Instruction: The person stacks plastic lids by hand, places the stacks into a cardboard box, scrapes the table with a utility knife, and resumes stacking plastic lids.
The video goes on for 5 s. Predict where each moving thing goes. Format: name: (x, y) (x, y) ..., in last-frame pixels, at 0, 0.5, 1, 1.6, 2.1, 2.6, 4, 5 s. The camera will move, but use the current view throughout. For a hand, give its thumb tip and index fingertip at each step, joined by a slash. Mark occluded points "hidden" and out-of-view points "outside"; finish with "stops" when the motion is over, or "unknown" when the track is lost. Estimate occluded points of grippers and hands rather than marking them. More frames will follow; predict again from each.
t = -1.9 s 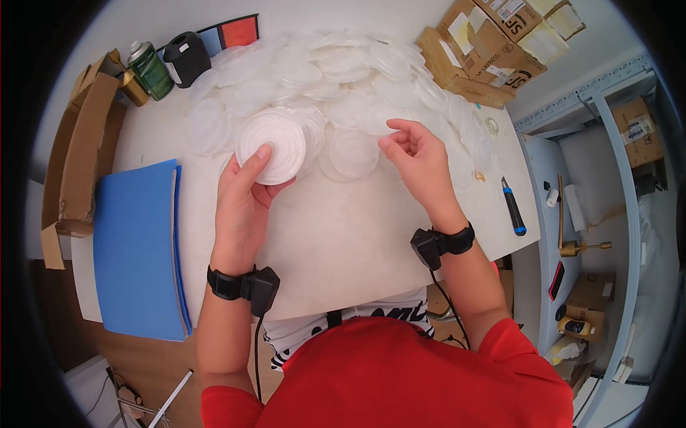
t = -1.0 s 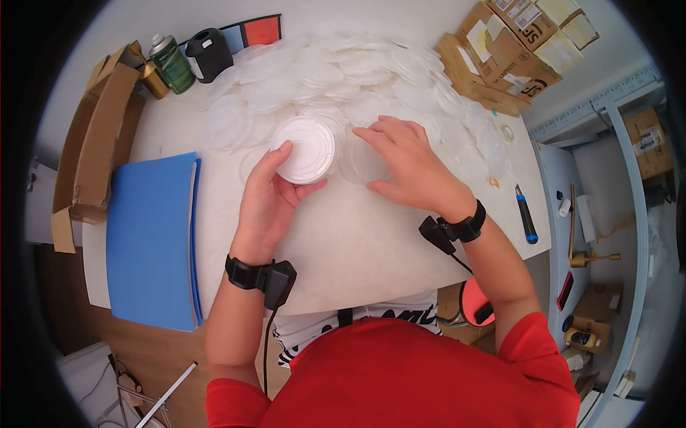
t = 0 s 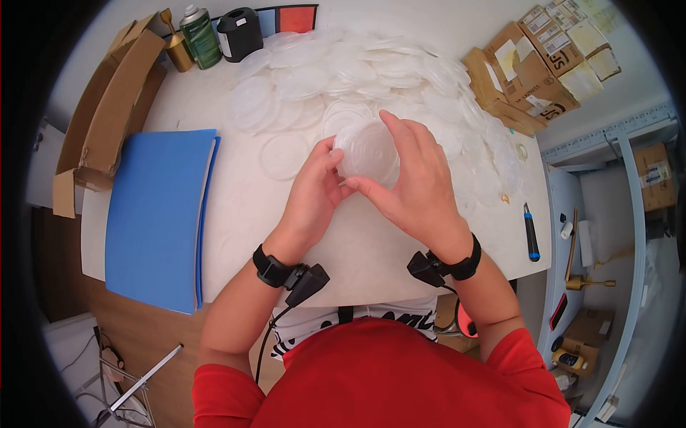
stack of translucent plastic lids: (360, 153) (365, 152) (366, 150) (370, 158) (371, 170) (357, 163) (357, 165) (377, 177)
translucent plastic lid: hidden hidden hidden hidden hidden (400, 161) (367, 168) (382, 178)
left hand: (338, 147)/(354, 135) (350, 151)/(357, 133) (345, 142)/(363, 137) (372, 167)/(369, 146) (366, 160)/(368, 150) (344, 138)/(354, 138) (329, 130)/(357, 135) (377, 191)/(373, 157)
right hand: (359, 181)/(388, 115) (367, 173)/(399, 117) (405, 152)/(397, 141) (395, 160)/(396, 142) (393, 174)/(395, 154) (409, 167)/(411, 153) (400, 199)/(395, 191) (387, 196)/(391, 172)

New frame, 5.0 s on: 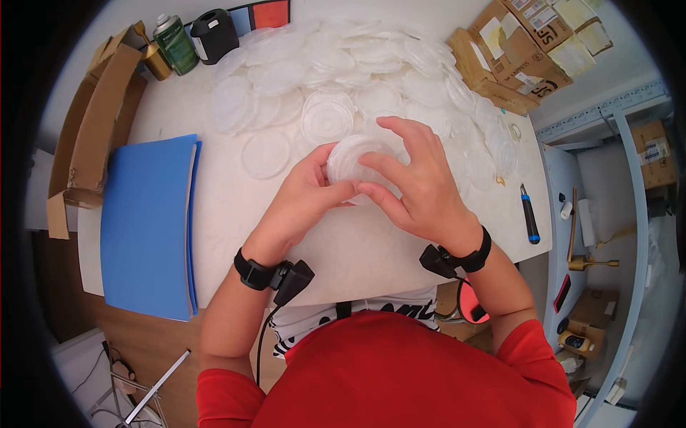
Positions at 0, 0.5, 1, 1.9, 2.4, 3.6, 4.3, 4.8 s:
stack of translucent plastic lids: (359, 168) (365, 172) (374, 175) (314, 139) (325, 150) (317, 141) (330, 144) (338, 148)
translucent plastic lid: (363, 169) (368, 174) (377, 178) hidden hidden hidden hidden hidden
translucent plastic lid: hidden hidden hidden (388, 133) (388, 133) (379, 127) (374, 122) (348, 148)
left hand: (359, 183)/(354, 147) (364, 190)/(358, 146) (370, 198)/(366, 149) (296, 123)/(315, 124) (309, 129)/(325, 128) (305, 135)/(309, 124) (315, 147)/(321, 125) (300, 126)/(334, 125)
right hand: (370, 187)/(371, 161) (397, 171)/(403, 164) (401, 175)/(413, 128) (415, 156)/(419, 147) (389, 157)/(388, 130) (382, 152)/(387, 123) (378, 161)/(388, 120) (359, 184)/(358, 140)

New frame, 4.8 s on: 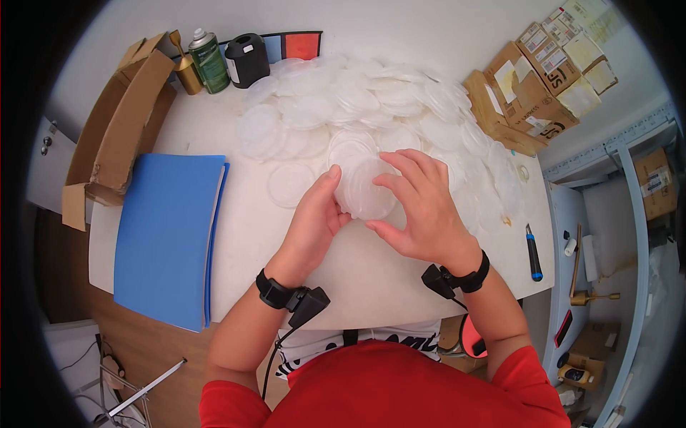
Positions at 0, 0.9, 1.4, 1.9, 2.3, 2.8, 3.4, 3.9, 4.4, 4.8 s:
stack of translucent plastic lids: (362, 187) (377, 201) (378, 205) (371, 201) (357, 200) (358, 198) (364, 197) (372, 204) (386, 230) (381, 221)
translucent plastic lid: (373, 189) (380, 203) (380, 208) hidden hidden hidden hidden hidden hidden hidden
left hand: (331, 164)/(359, 165) (371, 192)/(372, 176) (369, 186)/(374, 180) (358, 178)/(371, 178) (344, 169)/(358, 173) (339, 167)/(357, 171) (343, 168)/(362, 171) (369, 188)/(371, 183) (392, 228)/(388, 205) (386, 215)/(381, 195)
right hand: (379, 222)/(382, 182) (406, 186)/(404, 166) (401, 188)/(401, 169) (395, 198)/(398, 172) (375, 226)/(382, 180) (374, 226)/(386, 174) (382, 222)/(394, 173) (451, 195)/(463, 173) (446, 182)/(457, 162) (449, 175)/(455, 158)

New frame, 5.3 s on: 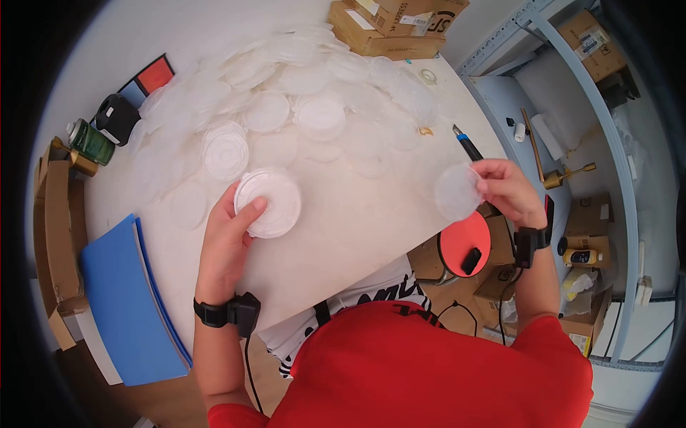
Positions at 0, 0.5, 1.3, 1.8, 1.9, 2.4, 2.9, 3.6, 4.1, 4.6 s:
stack of translucent plastic lids: (268, 202) (262, 198) (247, 219) (243, 197) (242, 190) (258, 192) (267, 199) (271, 201) stops
translucent plastic lid: (458, 192) (451, 201) (274, 179) (293, 143) (299, 118) (253, 191) (257, 204) (260, 205) hidden hidden
left hand: (263, 197)/(264, 176) (255, 195)/(258, 175) (228, 230)/(245, 188) (232, 196)/(243, 173) (229, 185)/(241, 168) (213, 175)/(252, 167) (235, 184)/(265, 177) (268, 212)/(270, 176) (267, 209)/(270, 178) (269, 209)/(275, 184)
right hand: (478, 184)/(466, 172) (472, 202)/(471, 197) (293, 152)/(288, 150) (321, 143)/(323, 136) (335, 116)/(336, 110) (285, 169)/(280, 155) (283, 180)/(272, 162) (286, 179)/(282, 160) stops

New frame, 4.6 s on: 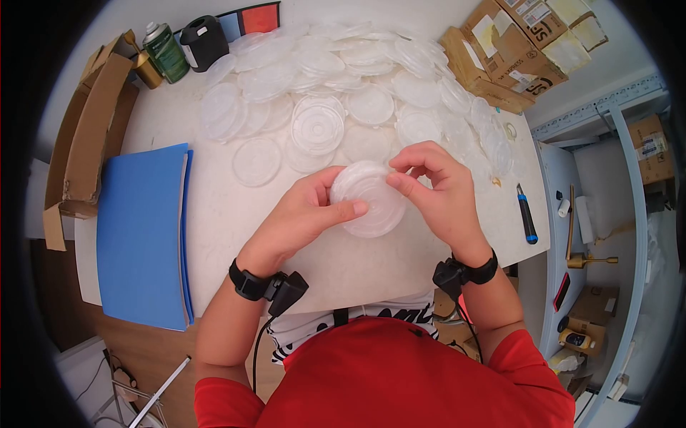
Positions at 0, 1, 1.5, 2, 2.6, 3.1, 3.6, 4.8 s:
stack of translucent plastic lids: (368, 199) (355, 190) (346, 182) (347, 174) (346, 176) (348, 173) (350, 176) (343, 173)
translucent plastic lid: (418, 126) (418, 126) (418, 133) (398, 155) (349, 178) (348, 174) hidden hidden
left hand: (370, 203)/(373, 179) (357, 190)/(354, 164) (347, 175)/(347, 155) (322, 146)/(348, 151) (306, 137)/(351, 149) (347, 185)/(340, 151) (353, 187)/(343, 150) (345, 176)/(341, 149)
right hand: (392, 178)/(395, 165) (407, 154)/(422, 128) (409, 155)/(426, 115) (391, 186)/(409, 123) (356, 207)/(355, 147) (358, 211)/(368, 142) (365, 186)/(376, 144) (439, 178)/(443, 179)

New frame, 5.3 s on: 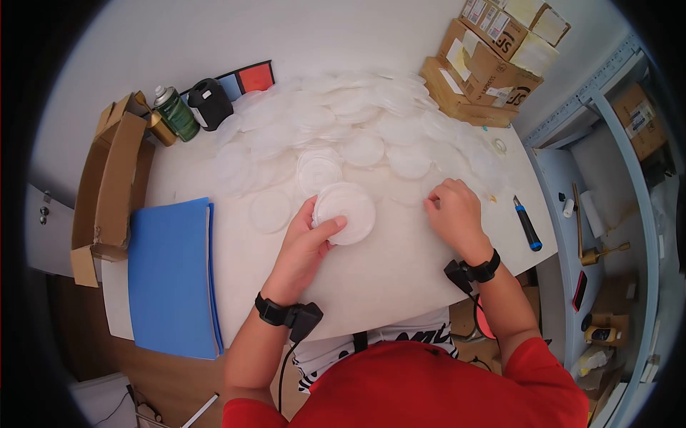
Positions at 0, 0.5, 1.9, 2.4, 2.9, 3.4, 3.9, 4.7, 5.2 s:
stack of translucent plastic lids: (344, 213) (343, 211) (346, 215) (351, 219) (357, 222) (363, 227) (362, 224) (358, 218) (358, 218)
translucent plastic lid: (407, 188) (431, 181) (353, 196) (359, 203) (375, 222) (367, 228) hidden hidden hidden
left hand: (342, 216)/(338, 192) (336, 210)/(336, 193) (343, 211)/(337, 194) (349, 215)/(343, 197) (318, 191)/(355, 196) (356, 222)/(357, 204) (363, 234)/(356, 201) (355, 228)/(350, 199) (355, 225)/(352, 198)
right hand: (430, 203)/(435, 203) (440, 199)/(444, 201) (385, 204)/(383, 209) (384, 191)/(379, 187) (398, 197)/(391, 193) (383, 206)/(379, 197) (383, 202)/(380, 183) (378, 223)/(374, 189) (375, 221)/(371, 188)

